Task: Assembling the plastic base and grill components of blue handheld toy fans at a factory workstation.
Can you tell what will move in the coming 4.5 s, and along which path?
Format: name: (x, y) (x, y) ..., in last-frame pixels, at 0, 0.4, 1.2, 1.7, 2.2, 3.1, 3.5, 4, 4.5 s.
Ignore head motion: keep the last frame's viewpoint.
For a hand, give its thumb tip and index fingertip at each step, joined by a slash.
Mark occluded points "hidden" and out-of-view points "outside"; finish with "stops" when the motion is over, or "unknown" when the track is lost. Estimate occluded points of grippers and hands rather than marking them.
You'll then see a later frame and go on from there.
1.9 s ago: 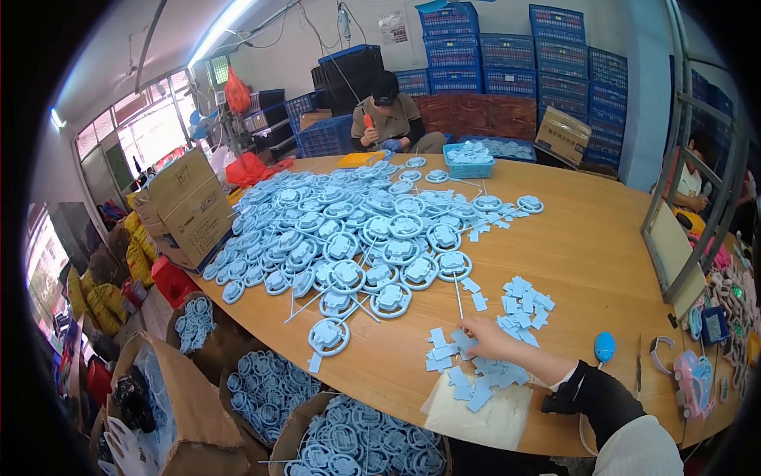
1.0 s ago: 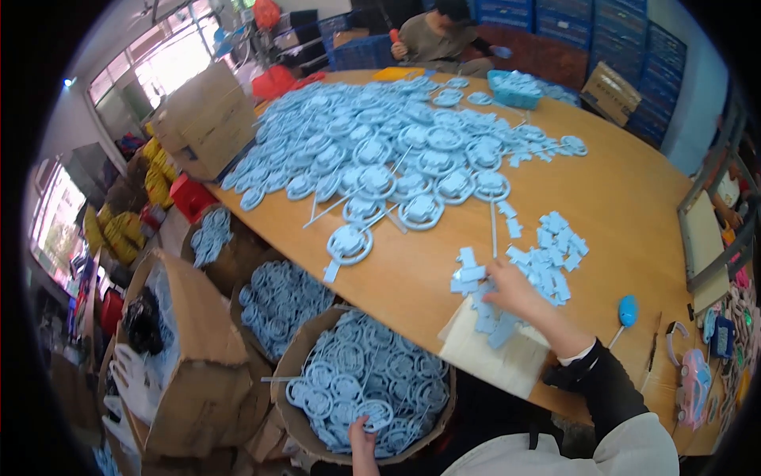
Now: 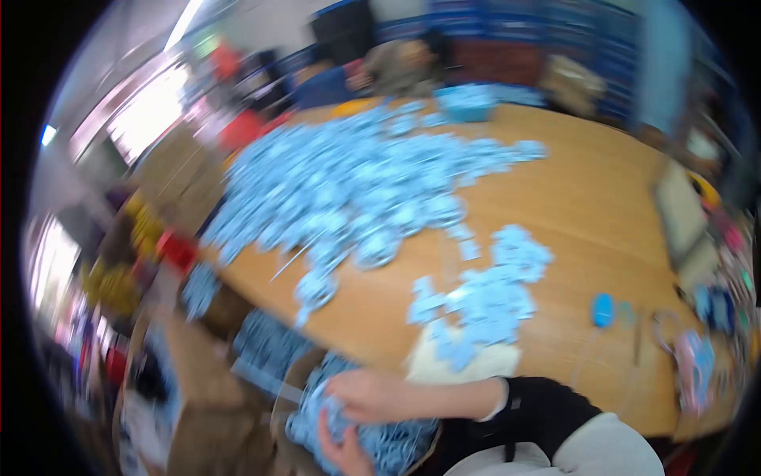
blue round fan base with rod: (328, 414) (331, 418) (336, 426) (344, 436) (377, 425) hidden hidden hidden hidden
small blue battery cover: hidden hidden (339, 430) (347, 437) (376, 427) hidden hidden hidden hidden
blue round fan base with rod: hidden hidden hidden hidden hidden hidden hidden (333, 443) (348, 464)
small blue battery cover: hidden hidden hidden hidden hidden hidden (462, 304) (461, 280) (356, 441)
left hand: (350, 425)/(321, 408) (335, 413)/(315, 401) (360, 443)/(327, 423) (362, 447)/(335, 430) (365, 440)/(349, 420) (380, 444)/(375, 438) (379, 445)/(370, 439) (314, 449)/(318, 442) (279, 447)/(285, 427)
right hand: (347, 407)/(341, 397) (337, 415)/(339, 401) (366, 428)/(348, 425) (367, 437)/(342, 426) (373, 419)/(367, 403) (444, 324)/(434, 291) (462, 320)/(459, 300) (460, 288)/(461, 278) (349, 438)/(345, 439)

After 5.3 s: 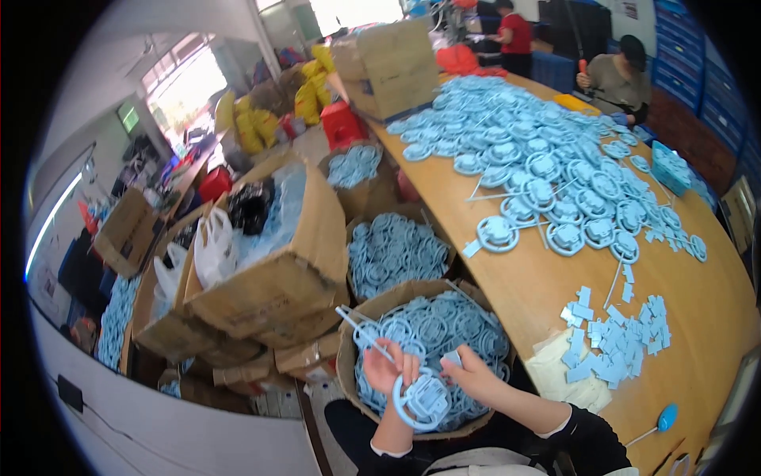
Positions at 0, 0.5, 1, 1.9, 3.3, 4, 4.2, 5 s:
blue round fan base with rod: (422, 400) (457, 359) (435, 348) (438, 344) (427, 348) (504, 356) (592, 250) hidden
small blue battery cover: (452, 359) (479, 322) (468, 339) (449, 349) (430, 351) (504, 356) (592, 250) hidden
left hand: (362, 353)/(385, 339) (444, 359)/(457, 355) (424, 359)/(370, 347) (458, 371)/(428, 345) (444, 369)/(415, 346) (450, 374)/(447, 352) (439, 355)/(440, 344) (531, 393)/(535, 391)
right hand: (442, 367)/(449, 366) (475, 322)/(483, 319) (472, 336)/(464, 324) (462, 346)/(463, 340) (453, 356)/(451, 347) (515, 335)/(511, 337) (614, 240)/(602, 243) (584, 341)/(591, 323)

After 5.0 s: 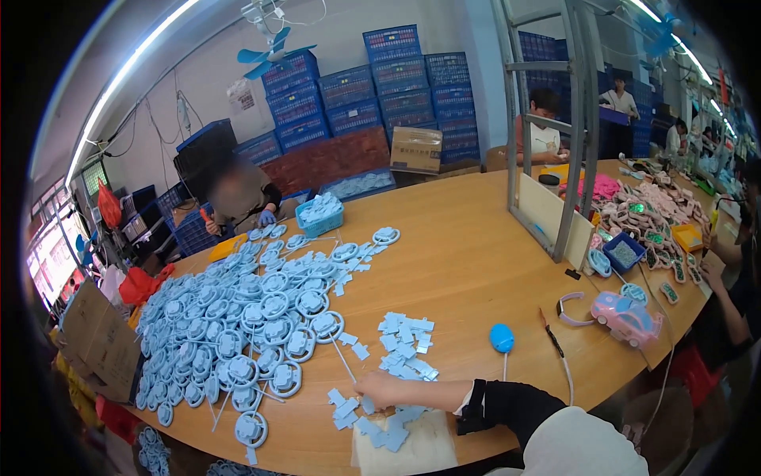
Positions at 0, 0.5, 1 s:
small blue battery cover: (367, 403) (350, 374) (295, 444)
left hand: (427, 445)/(428, 440) outside outside
right hand: (378, 410)/(366, 396) (350, 377)/(349, 370) (297, 450)/(296, 445)

